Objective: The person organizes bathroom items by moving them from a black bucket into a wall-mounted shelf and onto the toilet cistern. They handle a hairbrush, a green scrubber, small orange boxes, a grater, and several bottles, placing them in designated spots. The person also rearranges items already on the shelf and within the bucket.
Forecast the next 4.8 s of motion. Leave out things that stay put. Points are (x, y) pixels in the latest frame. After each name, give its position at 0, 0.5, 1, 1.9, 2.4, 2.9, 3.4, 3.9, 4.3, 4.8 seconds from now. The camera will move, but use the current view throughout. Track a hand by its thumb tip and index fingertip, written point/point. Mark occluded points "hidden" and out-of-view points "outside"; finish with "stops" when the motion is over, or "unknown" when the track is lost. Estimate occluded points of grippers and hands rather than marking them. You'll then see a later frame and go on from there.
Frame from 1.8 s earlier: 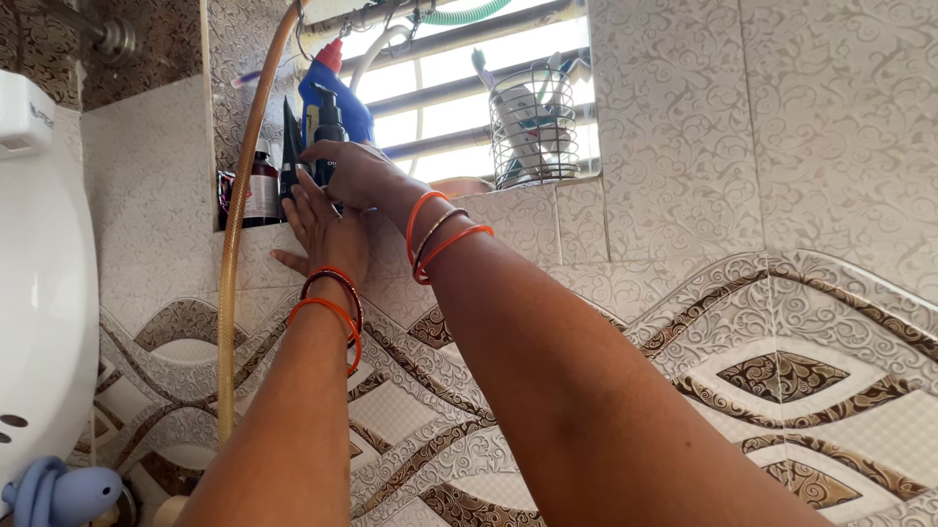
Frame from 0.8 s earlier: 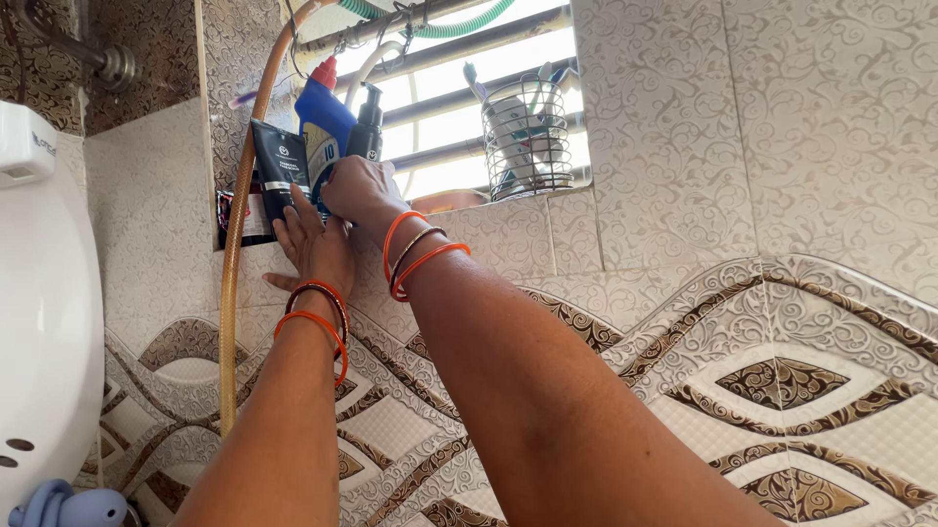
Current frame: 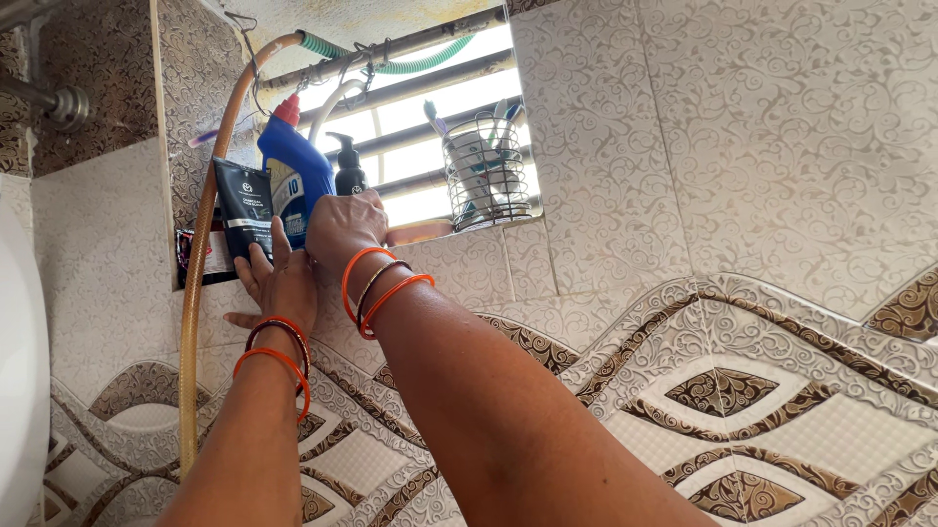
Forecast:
black pump bottle: (350, 183) (358, 189) (356, 184) (380, 195) stops
left hand: (303, 245)/(273, 218) (304, 244)/(278, 218) (301, 243)/(278, 217) (296, 245)/(285, 226) (368, 216)/(311, 173) (362, 229)/(349, 229) (372, 243)/(358, 246) (363, 252)/(352, 257) (348, 240)/(343, 245) (274, 252)/(237, 227)
right hand: (319, 246)/(338, 229) (326, 260)/(345, 223) (317, 227)/(331, 222) (407, 211)/(405, 216) (391, 235)/(403, 220) (404, 212)/(409, 206) (403, 231)/(414, 221) (404, 228)/(414, 220) (409, 226)/(417, 211) (405, 212)/(403, 200)

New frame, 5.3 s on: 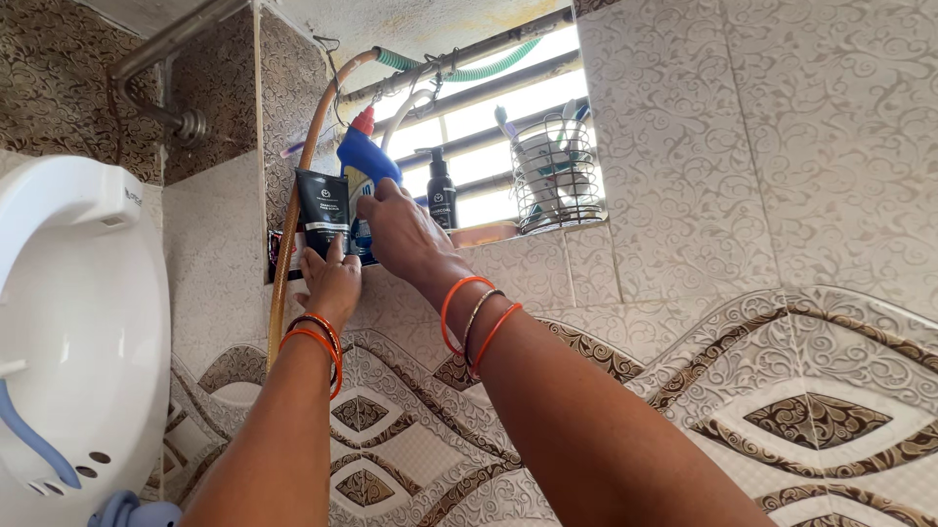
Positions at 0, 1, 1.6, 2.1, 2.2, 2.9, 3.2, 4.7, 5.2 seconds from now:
black pump bottle: (441, 199) (441, 199) (441, 199) (441, 199) (441, 199) (441, 199) (431, 179) (367, 203) (361, 206)
left hand: (347, 255)/(333, 233) (337, 254)/(336, 248) (333, 249)/(329, 241) (333, 254)/(328, 244) (333, 249)/(311, 254) (345, 260)/(346, 256) stops
right hand: (385, 232)/(364, 215) (348, 250)/(350, 230) (338, 251)/(333, 230) (352, 261)/(355, 256) (354, 259)/(351, 257) (372, 224)/(357, 199) (417, 181)/(416, 160) (365, 252)/(347, 233) (371, 249)/(365, 226)

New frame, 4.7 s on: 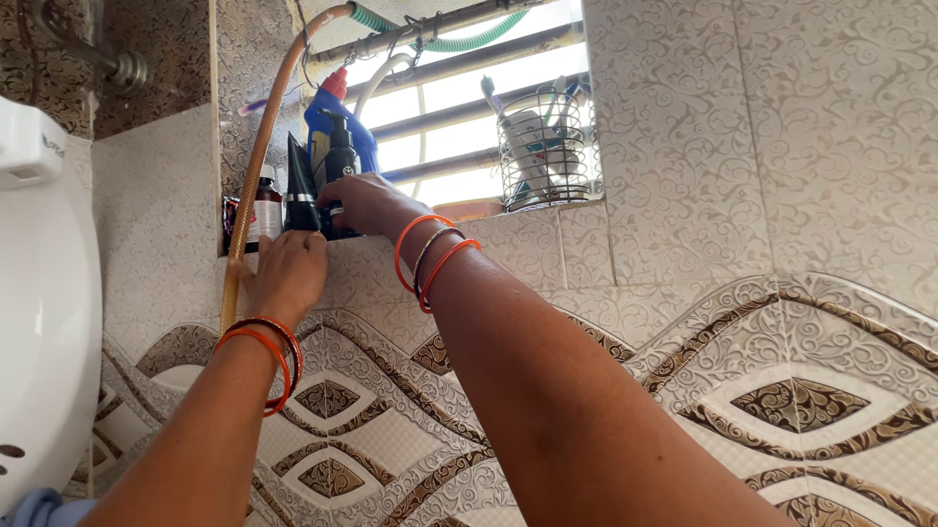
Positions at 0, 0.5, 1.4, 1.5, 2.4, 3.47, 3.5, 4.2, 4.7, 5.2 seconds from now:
flat peach scrub brush: (469, 209) (469, 209) (469, 209) (469, 209) (453, 208) (397, 219) (396, 218) (400, 215) (415, 210) (415, 210)
left hand: (313, 235)/(312, 235) (302, 230)/(311, 231) (334, 208)/(326, 168) (344, 219)/(344, 189) (359, 213)/(352, 184) (370, 217)/(361, 185) (371, 217)/(362, 185) (369, 223)/(366, 195) (387, 209)/(372, 185) (513, 207)/(531, 175)
right hand: (336, 224)/(316, 203) (343, 221)/(337, 196) (333, 157)/(338, 165) (331, 167)/(332, 161) (464, 194)/(468, 203) (393, 211)/(387, 213) (393, 210)/(385, 212) (391, 200)/(379, 197) (521, 111)/(512, 106) (502, 138)/(522, 115)

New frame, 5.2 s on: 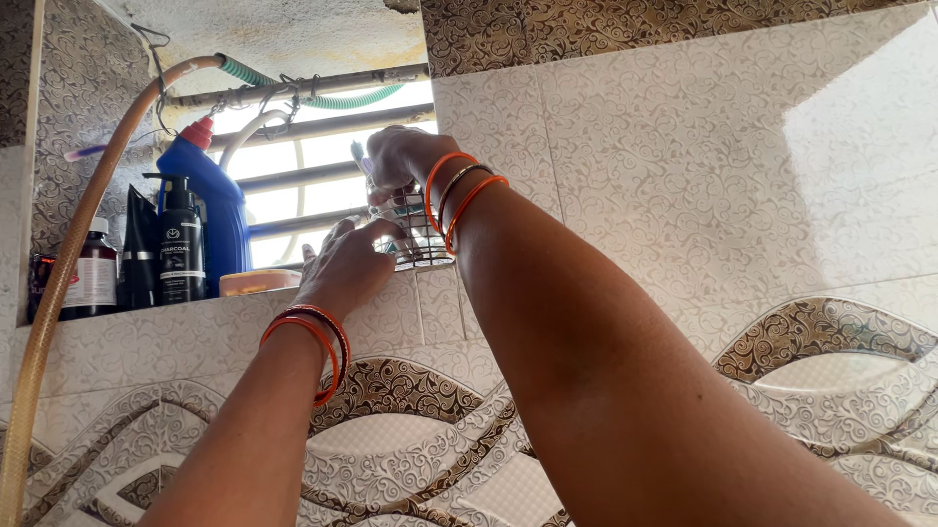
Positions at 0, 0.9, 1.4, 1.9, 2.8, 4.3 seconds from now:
left hand: (384, 269)/(402, 239) (377, 273)/(390, 223) (371, 271)/(362, 201) (363, 275)/(373, 201) (370, 271)/(365, 210) (345, 263)/(328, 230)
right hand: (376, 203)/(396, 182) (372, 221)/(406, 200) (356, 208)/(396, 186) (348, 162)/(381, 142) (391, 178)/(405, 171) (372, 260)/(368, 248)

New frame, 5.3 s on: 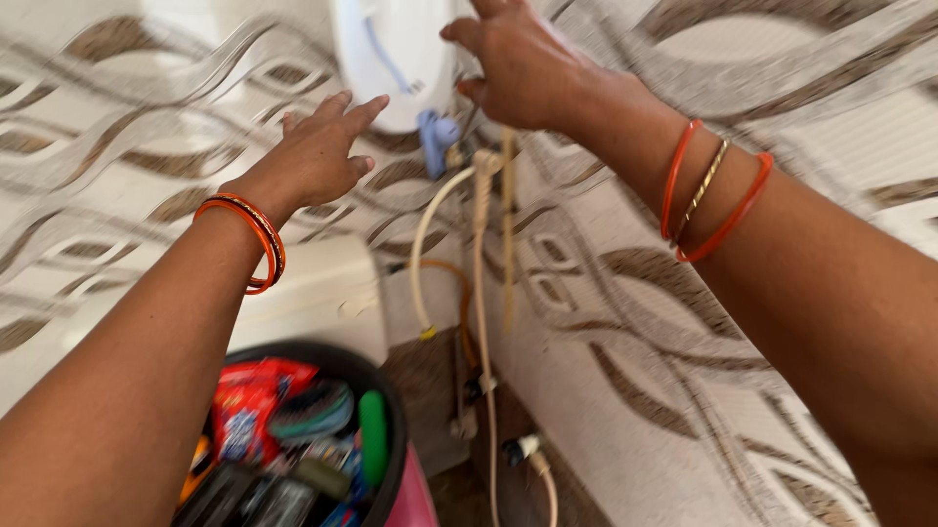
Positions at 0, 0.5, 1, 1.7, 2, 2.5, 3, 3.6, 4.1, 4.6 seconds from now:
dark gray slotted soap tray: (256, 501) (256, 501) (256, 501) (256, 501) (256, 501) outside outside outside outside outside
orange soap packet: (199, 455) (199, 455) (199, 455) (199, 455) (199, 455) outside outside hidden hidden hidden
left hand: (368, 164)/(381, 100) (144, 319)/(174, 181) outside outside outside outside outside outside unknown
right hand: (463, 91)/(450, 32) (351, 348)/(289, 244) unknown

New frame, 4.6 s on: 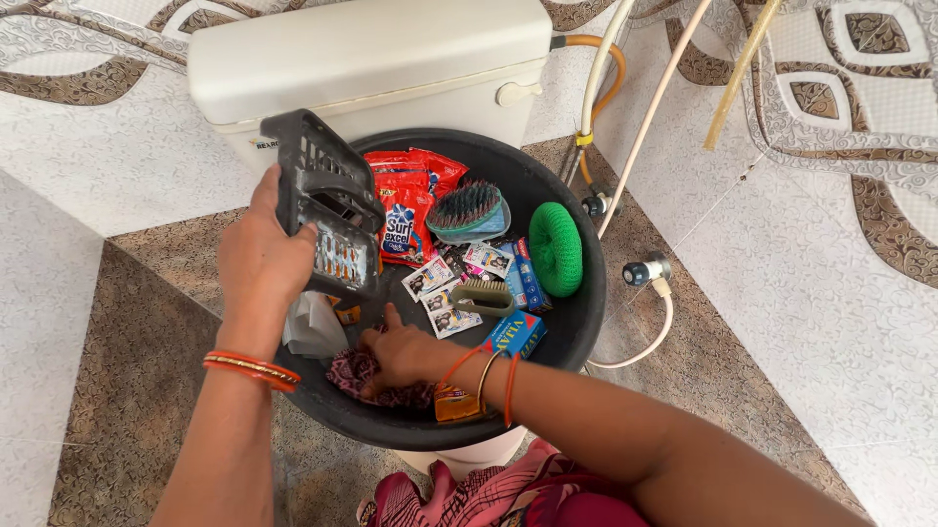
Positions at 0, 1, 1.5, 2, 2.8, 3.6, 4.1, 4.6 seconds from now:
dark gray slotted soap tray: (325, 205) (384, 296) (385, 316) (381, 291) (341, 347) (338, 362) stops
pink and black patterned cloth: (374, 378) (491, 243) (473, 253) (506, 224) (460, 256) (490, 283) (476, 284) (491, 291)
orange soap packet: (459, 401) (459, 401) (459, 401) (459, 401) (459, 401) (459, 401) (469, 402) (457, 360)
left hand: (311, 228)/(267, 167) (376, 282)/(352, 234) (377, 281)/(378, 244) (353, 257)/(354, 222) (323, 301)/(319, 294) (419, 336)/(421, 297) (496, 383)/(467, 371) (494, 375)/(463, 370)
right hand: (371, 398)/(367, 340) (489, 233)/(497, 220) (467, 237)/(475, 225) (501, 214)/(519, 202) (445, 237)/(462, 193) (483, 262)/(476, 231) (473, 267)/(476, 234) (489, 273)/(501, 247)

